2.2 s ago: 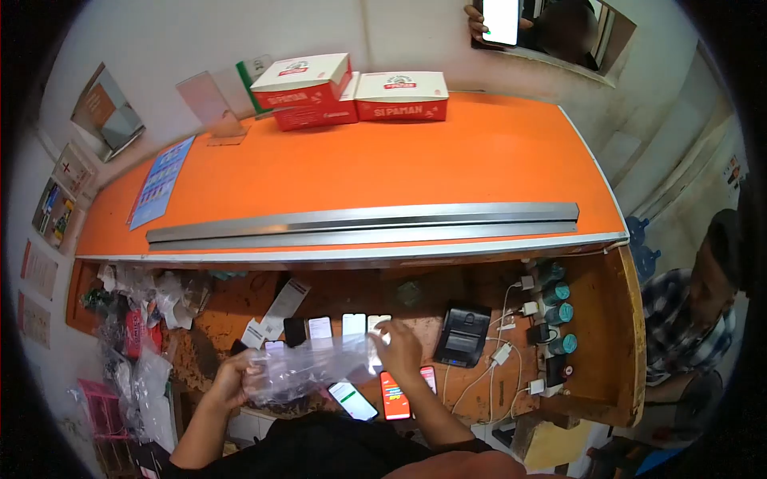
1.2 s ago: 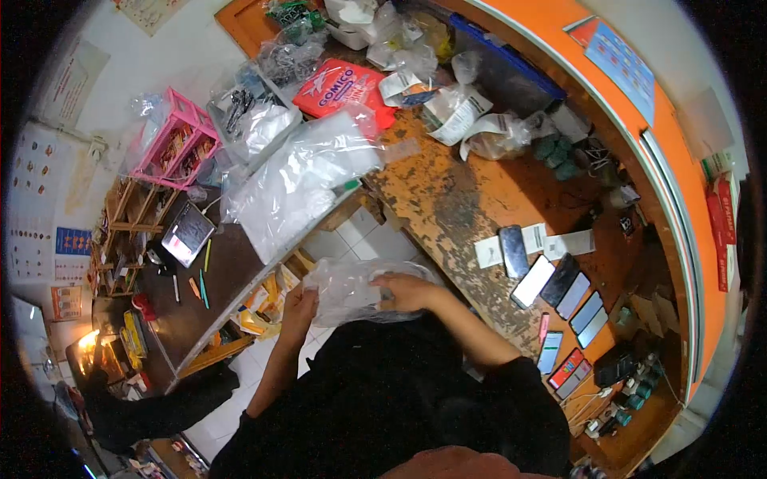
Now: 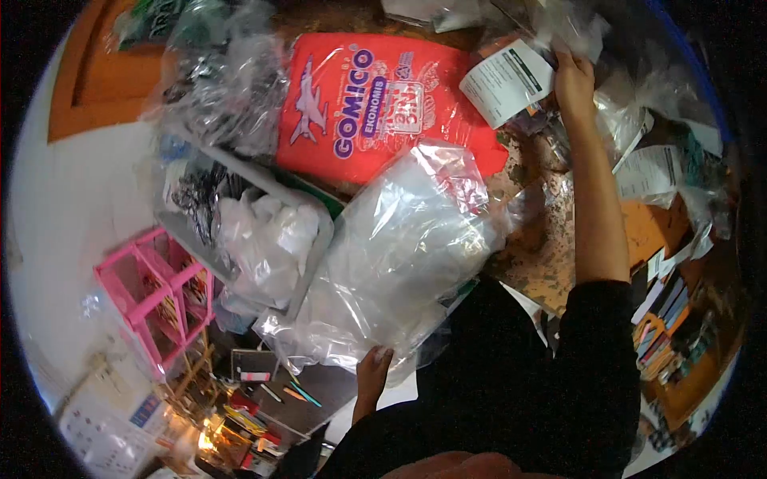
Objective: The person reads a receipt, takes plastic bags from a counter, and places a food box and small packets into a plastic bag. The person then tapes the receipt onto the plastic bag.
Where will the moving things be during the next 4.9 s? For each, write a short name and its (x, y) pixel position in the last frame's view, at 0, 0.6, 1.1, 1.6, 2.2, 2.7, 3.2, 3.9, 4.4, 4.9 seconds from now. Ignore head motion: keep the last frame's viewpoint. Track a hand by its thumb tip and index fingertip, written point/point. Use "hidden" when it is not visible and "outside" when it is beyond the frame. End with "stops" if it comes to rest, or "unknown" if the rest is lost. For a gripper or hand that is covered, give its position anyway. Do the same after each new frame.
clear plastic bag: (407, 353) (402, 339) (390, 402) (440, 425) (405, 457) (412, 456) (488, 478) (500, 471) (385, 474) outside
tied bagged order with receipt: (527, 78) (538, 99) hidden hidden hidden hidden hidden hidden hidden hidden
left hand: (390, 351)/(383, 348) (387, 351)/(387, 362) (378, 417)/(385, 428) (340, 464)/(367, 466) (300, 475)/(363, 470) (314, 473)/(372, 468) outside outside outside outside
right hand: (556, 43)/(557, 51) (603, 74)/(590, 66) unknown

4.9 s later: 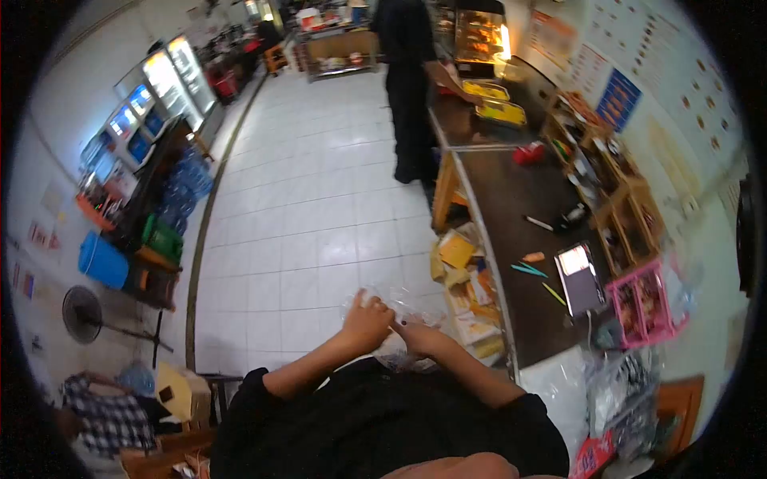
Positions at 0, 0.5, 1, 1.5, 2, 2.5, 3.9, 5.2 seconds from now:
clear plastic bag: (401, 329) (355, 280) (424, 235) (392, 230) (358, 199) (346, 189) (334, 80) (424, 185)
left hand: (387, 334)/(390, 316) (378, 313)/(379, 308) (408, 246)/(408, 230) (389, 244)/(387, 244) (346, 220)/(347, 207) (340, 208)/(341, 210) (324, 95)/(315, 83) (405, 175)/(412, 181)
right hand: (402, 365)/(391, 329) (381, 316)/(363, 288) (447, 243)/(432, 224) (416, 241)/(408, 243) (375, 198)/(378, 197) (354, 173)/(354, 183) (350, 84)/(350, 69) (430, 188)/(436, 193)

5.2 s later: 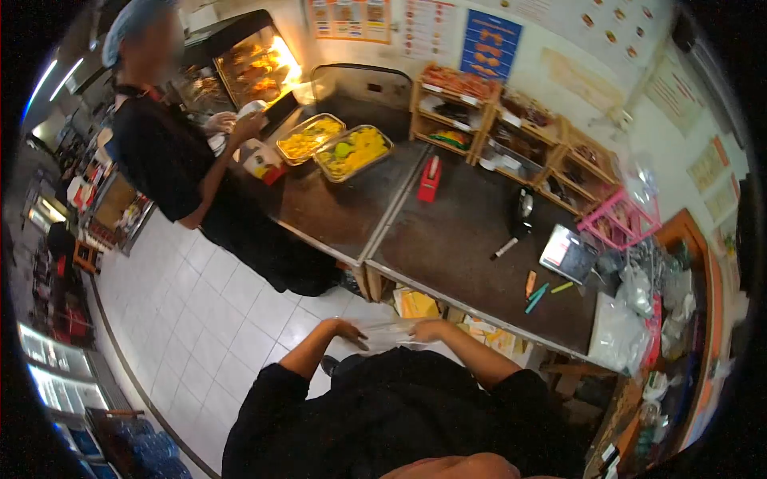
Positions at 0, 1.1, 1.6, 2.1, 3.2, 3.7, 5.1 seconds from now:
clear plastic bag: (386, 333) (446, 251) (468, 267) (472, 277) stops
white paper receipt: (251, 110) (251, 110) (251, 110) (394, 220) (415, 229) (429, 229) (429, 229)
red and white food box: (260, 160) (260, 160) (260, 160) (260, 160) (260, 160) (260, 160) (338, 223)
left hand: (363, 348)/(364, 333) (414, 258)/(411, 235) (434, 241)/(440, 239) (406, 222)/(397, 209) (411, 260)/(412, 240) (410, 265)/(411, 241) (350, 194)/(344, 197)
right hand: (409, 341)/(410, 331) (434, 262)/(437, 242) (469, 279)/(477, 276) (511, 253)/(502, 256) (437, 247)/(436, 233) (420, 236)/(417, 225) (363, 216)/(382, 211)

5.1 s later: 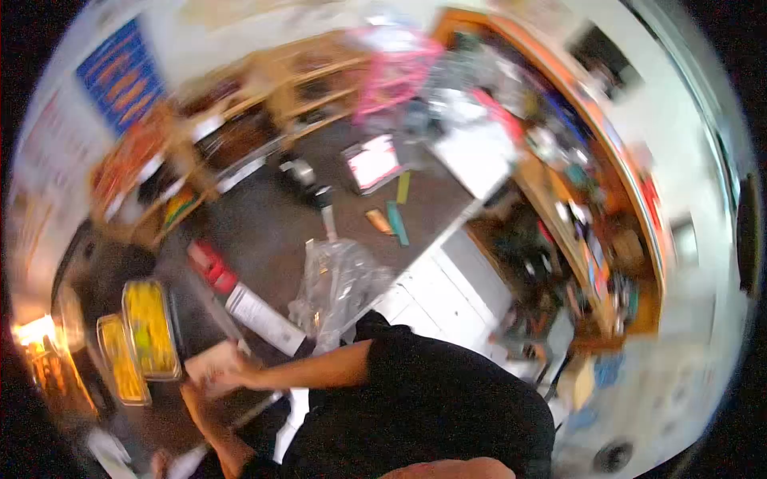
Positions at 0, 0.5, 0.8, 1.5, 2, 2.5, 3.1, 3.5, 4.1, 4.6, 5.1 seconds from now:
red and white food box: (216, 368) (242, 345) (252, 342) (269, 350) (279, 345) (275, 356) (272, 326) (328, 259) (338, 270) (332, 273) (332, 273)
left hand: (199, 367)/(198, 370) (230, 363)/(228, 362) (229, 356)/(234, 366) (275, 372)/(248, 343) (288, 376)/(264, 346) (290, 367)/(255, 358) (300, 332)/(256, 325) (342, 277)/(322, 252) (370, 285)/(347, 259) (415, 251)/(410, 239) (413, 224)/(405, 217)
right hand: (227, 364)/(227, 338) (254, 324)/(256, 313) (262, 320)/(272, 312) (304, 352)/(270, 351) (300, 358)/(276, 350) (311, 172)/(320, 182) (331, 193)/(336, 202) (350, 265)/(359, 273) (450, 260)/(453, 259) (474, 260)/(474, 260) (440, 232)/(438, 230)

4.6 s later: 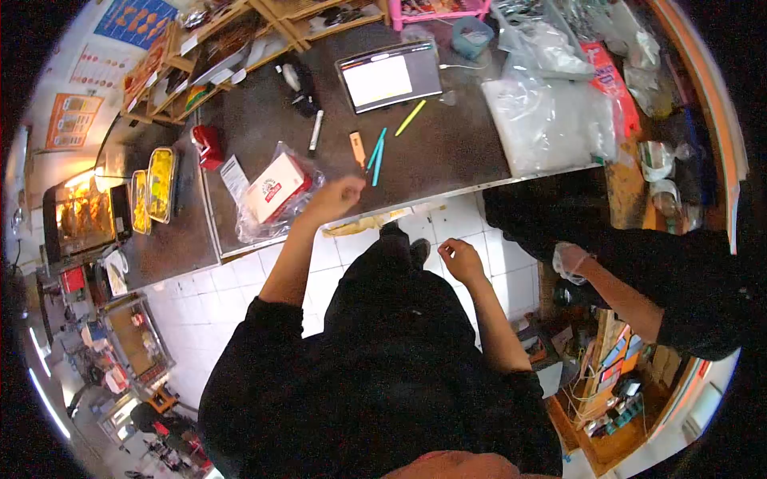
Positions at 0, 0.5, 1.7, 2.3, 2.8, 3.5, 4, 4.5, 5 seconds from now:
clear plastic bag: (276, 206) (276, 206) (308, 190) (308, 195) (287, 237) (305, 206) (299, 186) (276, 172) (293, 146)
red and white food box: (277, 188) (277, 188) (308, 125) (271, 234) (286, 193) (320, 205) (318, 186) stops
left hand: (356, 201)/(361, 185) (350, 169)/(350, 157) (262, 233)/(265, 228) (257, 223)/(270, 221) (262, 231)/(281, 224) (247, 211)/(261, 197) (251, 204)/(249, 190) (231, 193)/(228, 195) outside
right hand: (440, 249)/(445, 248) (410, 192)/(411, 188) (308, 146)/(303, 97) (251, 254)/(259, 203) (275, 220)/(281, 164) (319, 223)/(307, 179) (332, 202)/(326, 167) outside outside

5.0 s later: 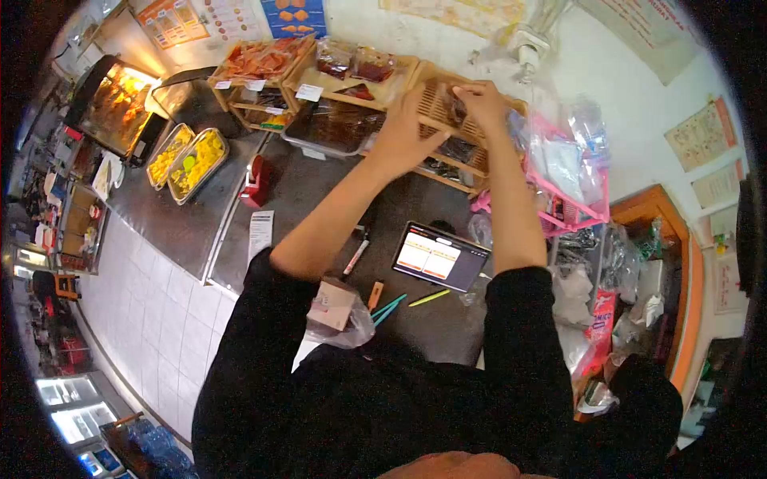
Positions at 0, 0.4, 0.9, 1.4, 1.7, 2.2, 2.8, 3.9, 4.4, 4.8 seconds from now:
clear plastic bag: (336, 315) (336, 315) (336, 315) (336, 315) (336, 315) (336, 315) (336, 315) (287, 323) (270, 333) (274, 321)
bunch of small sauce packets: (455, 103) (485, 100) (471, 87) (454, 98) (458, 99) (460, 102) (472, 99) hidden hidden hidden
small sauce packet: hidden hidden hidden hidden hidden hidden (503, 113) (268, 332) (282, 316) (265, 321)
left hand: (444, 135)/(428, 96) (476, 116)/(484, 83) (468, 95)/(465, 73) (462, 110)/(459, 85) (468, 111)/(458, 94) (455, 92)/(462, 84) (455, 85)/(464, 80) (252, 318)/(248, 309) (244, 319)/(249, 302) (237, 317)/(236, 298)
right hand: (455, 92)/(464, 90) (503, 92)/(500, 93) (496, 81)/(484, 69) (470, 99)/(475, 94) (474, 99)/(479, 87) (475, 102)/(476, 92) (505, 103)/(505, 100) (274, 336)/(271, 325) (278, 291)/(287, 284) (283, 330)/(277, 325)

